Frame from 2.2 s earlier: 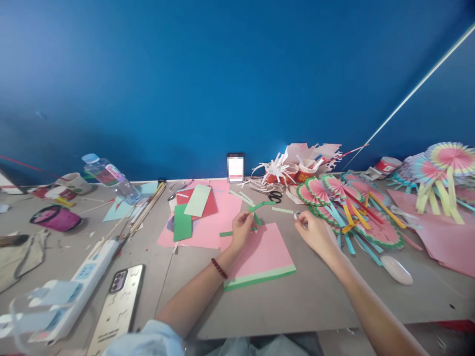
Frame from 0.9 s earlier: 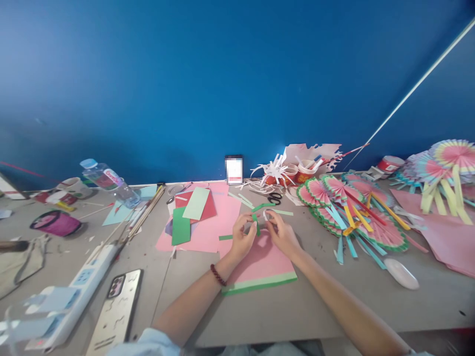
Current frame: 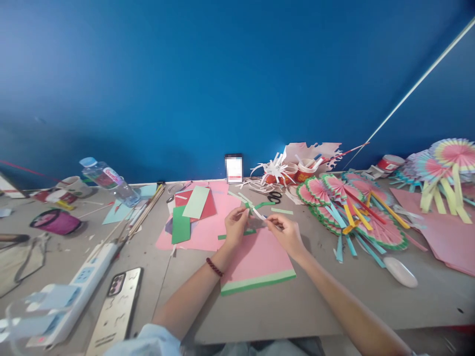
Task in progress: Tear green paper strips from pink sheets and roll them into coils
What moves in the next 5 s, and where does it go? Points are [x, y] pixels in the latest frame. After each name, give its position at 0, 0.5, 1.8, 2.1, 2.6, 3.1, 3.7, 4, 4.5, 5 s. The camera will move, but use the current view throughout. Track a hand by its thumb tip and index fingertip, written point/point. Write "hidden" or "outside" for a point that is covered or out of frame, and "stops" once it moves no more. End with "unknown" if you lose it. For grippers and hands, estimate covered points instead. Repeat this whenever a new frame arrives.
short green paper strip: [247, 207] [254, 213] [257, 216] [258, 216] stops
left hand: [251, 208]/[247, 211] [255, 211]/[249, 213] [257, 214]/[257, 220] [257, 214]/[258, 221] [258, 215]/[258, 221] [258, 215]/[259, 220] [259, 214]/[255, 223] [258, 213]/[251, 224] [258, 213]/[256, 222] [258, 213]/[260, 221]

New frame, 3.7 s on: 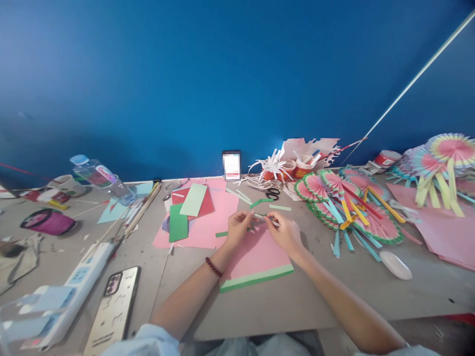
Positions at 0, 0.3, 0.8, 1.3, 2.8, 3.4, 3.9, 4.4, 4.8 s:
thin roll of double-sided tape: [272, 221] [271, 220] [271, 220] [271, 219] [268, 214] [267, 215] [269, 217] [281, 200] [281, 207]
left hand: [257, 211]/[253, 220] [256, 210]/[249, 221] [256, 210]/[254, 219] [256, 210]/[258, 218] [257, 211]/[253, 219] [266, 219]/[263, 221] [264, 220]/[264, 222] [271, 224]/[268, 227] [267, 221]/[267, 225]
right hand: [267, 218]/[266, 220] [266, 218]/[265, 220] [266, 218]/[265, 220] [267, 218]/[265, 219] [270, 220]/[265, 212] [266, 221]/[261, 214] [267, 223]/[263, 215] [283, 203]/[283, 199] [275, 212]/[274, 210]

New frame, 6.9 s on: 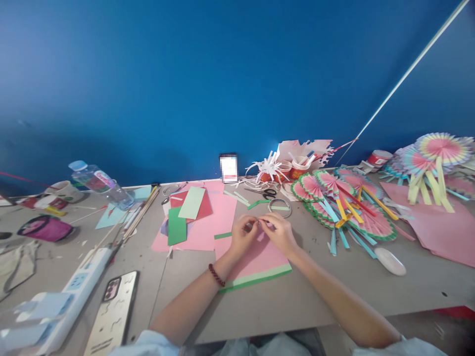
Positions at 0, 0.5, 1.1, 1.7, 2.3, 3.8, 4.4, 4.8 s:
pink sheet with green borders: [252, 256] [252, 256] [252, 256] [252, 256] [252, 256] [252, 256] [240, 281] [241, 280]
short green paper strip: [257, 219] [258, 220] [258, 215] [259, 218] [255, 214] [265, 221] [260, 242] [262, 242]
white tape backing strip: hidden hidden [284, 206] [266, 162] hidden hidden hidden hidden
left hand: [259, 221]/[259, 226] [259, 222]/[260, 228] [252, 214]/[249, 220] [257, 217]/[254, 222] [256, 215]/[253, 221] [260, 221]/[261, 222] [256, 241]/[257, 246] [258, 239]/[261, 244]
right hand: [262, 220]/[257, 223] [262, 221]/[261, 225] [290, 198]/[292, 203] [269, 164]/[266, 165] [259, 206]/[258, 208] [276, 233]/[273, 228] [269, 282]/[260, 268] [271, 268]/[264, 258]

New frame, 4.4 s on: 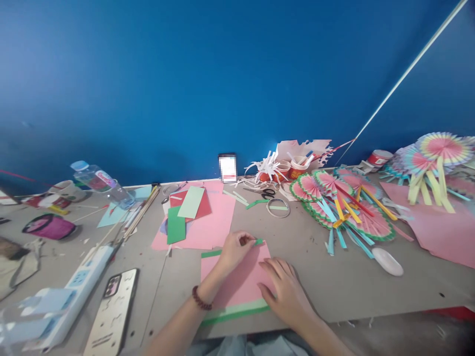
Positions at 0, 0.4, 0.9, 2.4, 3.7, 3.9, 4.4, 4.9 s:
left hand: [254, 241]/[254, 245] [256, 238]/[258, 243] [256, 240]/[259, 246] [256, 240]/[259, 246] [250, 243]/[254, 239] [250, 244]/[253, 236] stops
right hand: [266, 281]/[258, 267] [269, 268]/[262, 257] [268, 264]/[262, 250] [267, 260]/[259, 245] [267, 259]/[260, 245] [267, 259]/[260, 245] [266, 260]/[260, 245] [266, 261]/[257, 248]

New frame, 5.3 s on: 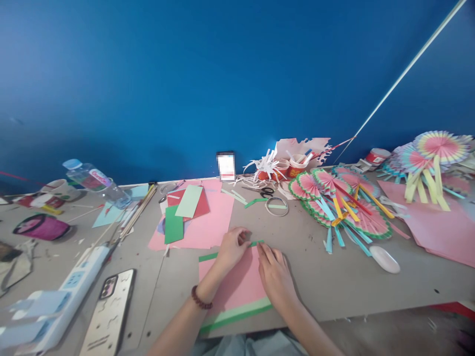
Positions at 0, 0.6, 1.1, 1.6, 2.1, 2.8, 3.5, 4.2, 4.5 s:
pink sheet with green borders: [236, 282] [237, 282] [237, 282] [237, 282] [237, 282] [238, 281] [238, 281] [248, 265] [248, 267]
short green paper strip: [255, 243] [254, 243] [255, 244] [252, 244] [252, 244] [252, 243] [251, 244] [252, 223] [253, 222]
left hand: [246, 243]/[250, 235] [245, 244]/[249, 235] [245, 244]/[249, 235] [229, 242]/[237, 243] [241, 261]/[245, 247] [233, 250]/[240, 247] [236, 250]/[240, 248] [242, 236]/[243, 240] [246, 235]/[244, 238]
right hand: [266, 261]/[254, 247] [266, 261]/[252, 246] [266, 261]/[252, 246] [266, 262]/[252, 246] [265, 261]/[251, 246] [263, 255]/[252, 244] [250, 246]/[248, 245] [251, 229]/[247, 230] [249, 233]/[244, 232]

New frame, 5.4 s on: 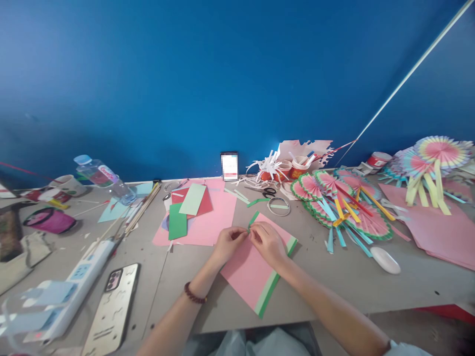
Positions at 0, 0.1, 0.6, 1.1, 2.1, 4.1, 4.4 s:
pink sheet with green borders: [256, 261] [256, 261] [256, 261] [255, 262] [251, 266] [249, 270] [249, 271]
short green paper strip: [253, 220] [253, 220] [252, 222] [256, 219] [259, 221] [267, 218] [268, 218]
right hand: [256, 231]/[250, 236] [256, 231]/[250, 235] [255, 231]/[253, 233] [257, 226]/[256, 229] [263, 222]/[263, 224] [272, 214]/[275, 218] [273, 213]/[279, 216]

